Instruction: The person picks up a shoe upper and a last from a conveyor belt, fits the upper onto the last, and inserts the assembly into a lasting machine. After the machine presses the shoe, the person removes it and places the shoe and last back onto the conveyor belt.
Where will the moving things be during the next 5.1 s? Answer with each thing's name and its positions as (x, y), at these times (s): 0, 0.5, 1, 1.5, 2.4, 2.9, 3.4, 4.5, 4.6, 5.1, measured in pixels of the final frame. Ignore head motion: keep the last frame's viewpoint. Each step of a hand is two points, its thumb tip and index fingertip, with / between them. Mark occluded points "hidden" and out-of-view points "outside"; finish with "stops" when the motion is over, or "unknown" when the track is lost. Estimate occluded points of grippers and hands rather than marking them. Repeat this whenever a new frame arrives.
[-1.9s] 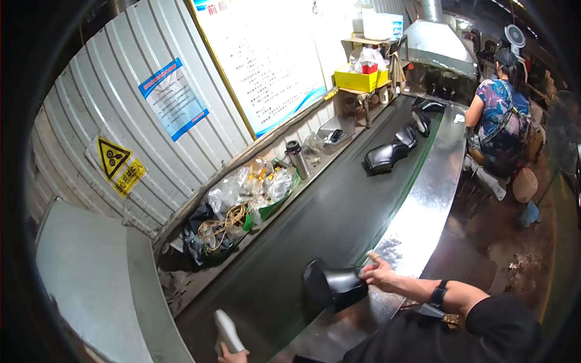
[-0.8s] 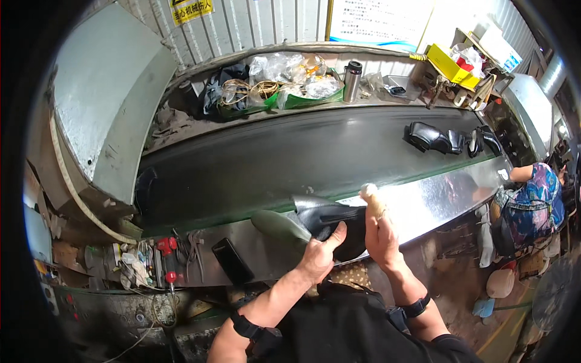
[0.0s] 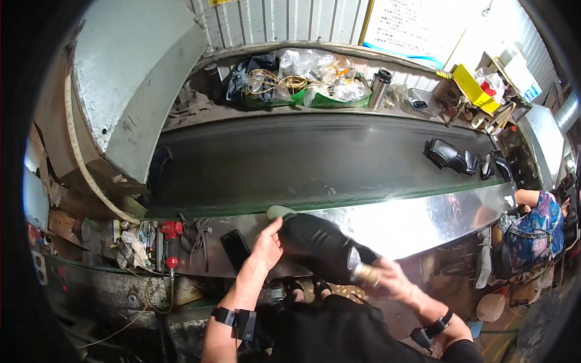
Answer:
black leather shoe upper: (322, 247) (310, 237) (324, 254) (310, 288) outside outside outside stops
pale green shoe last: (281, 215) (330, 255) (356, 274) (343, 322) hidden outside outside stops
left hand: (278, 217)/(289, 219) (274, 203)/(271, 209) (311, 230)/(292, 230) (274, 256)/(266, 258) outside outside outside outside outside outside
right hand: (366, 284)/(359, 271) (327, 282)/(350, 237) (352, 295)/(348, 258) (326, 273)/(323, 251) outside outside outside (206, 332)/(203, 315) (206, 332)/(203, 315) outside/(180, 354)

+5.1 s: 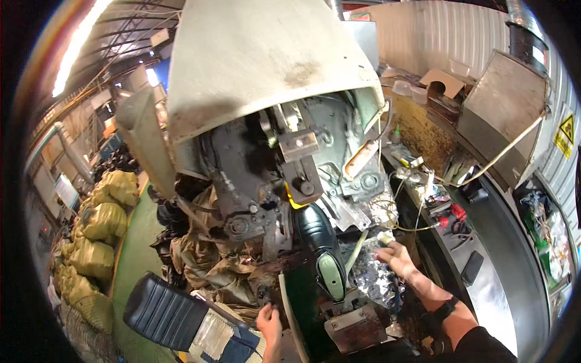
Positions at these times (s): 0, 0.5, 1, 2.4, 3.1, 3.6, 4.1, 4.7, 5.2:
black leather shoe upper: (319, 243) (310, 237) (310, 240) (320, 249) (320, 249) (317, 250) (326, 297) (449, 310) hidden
pale green shoe last: (330, 275) (324, 269) (322, 271) (326, 279) (326, 279) (325, 273) (364, 339) (456, 333) hidden
left hand: (276, 311)/(271, 306) (338, 271)/(304, 255) (334, 269)/(301, 255) (306, 276)/(303, 266) (305, 281)/(305, 279) (300, 274)/(300, 268) (313, 279)/(296, 258) (427, 276)/(428, 280) (447, 305)/(441, 303)
right hand: (378, 254)/(378, 244) (359, 276)/(357, 259) (357, 271)/(357, 255) (360, 268)/(360, 256) (366, 266)/(367, 258) (317, 295)/(338, 252) (371, 349)/(374, 314) (451, 347)/(476, 319) unknown

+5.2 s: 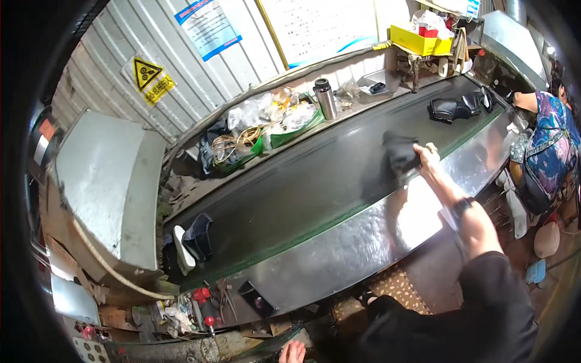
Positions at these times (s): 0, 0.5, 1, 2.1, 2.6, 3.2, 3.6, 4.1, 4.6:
black leather shoe upper: (402, 154) (428, 125) stops
black leather shoe upper: (198, 237) (198, 237) (200, 234) (345, 239) (349, 223) (314, 273) (327, 283) (325, 280) (291, 346)
pale green shoe last: (182, 249) (182, 249) (182, 249) hidden (295, 262) (333, 300) (347, 292) (353, 293) outside
left hand: (291, 350)/(290, 344) (269, 321)/(267, 318) (216, 251)/(200, 235) (208, 265)/(194, 255) (324, 293)/(324, 280) (280, 245)/(284, 250) (286, 258)/(284, 263) (295, 261)/(291, 266) (240, 348)/(237, 351)
right hand: (410, 155)/(414, 151) (324, 295)/(308, 280) (338, 267)/(341, 252) (360, 257)/(368, 248) (372, 235)/(376, 227) (347, 311)/(345, 286) (353, 307)/(351, 272) (358, 304)/(348, 273) (287, 338)/(282, 327)

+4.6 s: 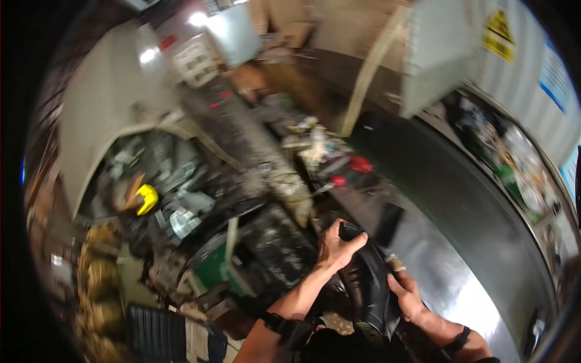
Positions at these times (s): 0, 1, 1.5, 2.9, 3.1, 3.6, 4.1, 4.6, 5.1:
black leather shoe upper: (367, 281) (194, 239) (204, 241) (207, 238) (207, 238) (195, 235) (190, 237) (185, 241) (181, 235)
pale green shoe last: (369, 332) (205, 267) (218, 276) (223, 271) (223, 271) (201, 259) (194, 259) (189, 262) (181, 258)
left hand: (360, 235)/(348, 231) (181, 254)/(192, 252) (195, 254)/(204, 250) (230, 323)/(233, 323) (229, 318)/(230, 315) (213, 264)/(184, 252) (212, 258)/(179, 246) (210, 260)/(179, 250) (207, 255)/(175, 243)
right hand: (385, 278)/(386, 267) (212, 239)/(214, 238) (217, 239)/(219, 236) (293, 238)/(303, 228) (274, 235)/(284, 225) (257, 252)/(253, 237) (252, 251)/(251, 239) (252, 251)/(251, 239) (251, 244)/(250, 231)

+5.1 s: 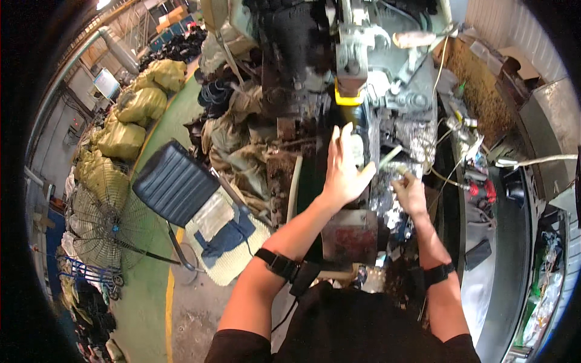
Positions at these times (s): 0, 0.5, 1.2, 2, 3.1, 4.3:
black leather shoe upper: (353, 123) (350, 131) (350, 131) (357, 128) (480, 342) outside
pale green shoe last: (356, 149) (350, 164) (350, 164) (363, 152) (485, 358) hidden
left hand: (371, 165)/(347, 126) (261, 192)/(260, 191) (289, 210)/(292, 214) (300, 183)/(296, 173) (443, 275)/(443, 271) (505, 243)/(511, 231)
right hand: (394, 183)/(399, 171) (395, 187)/(399, 174) (403, 184)/(409, 172) (354, 172)/(389, 143) (481, 358)/(482, 359) (437, 346)/(453, 348)

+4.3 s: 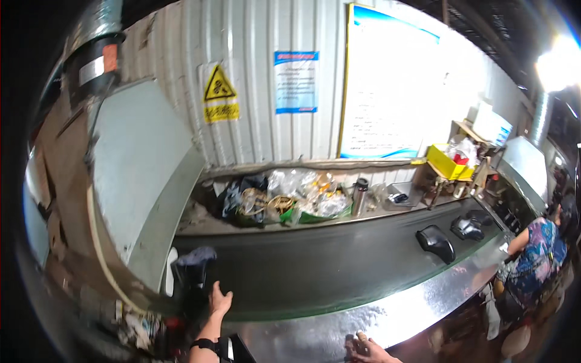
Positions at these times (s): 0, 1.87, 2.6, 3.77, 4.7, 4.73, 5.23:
black leather shoe upper: (193, 270) (346, 311) (313, 350) outside hidden hidden outside
pale green shoe last: (170, 271) (316, 334) outside outside hidden hidden hidden
left hand: (229, 295)/(216, 283) outside/(321, 354) (290, 314)/(287, 315) outside unknown
right hand: (356, 353)/(357, 333) (379, 328)/(372, 329) outside/(350, 352) outside/(308, 361) unknown

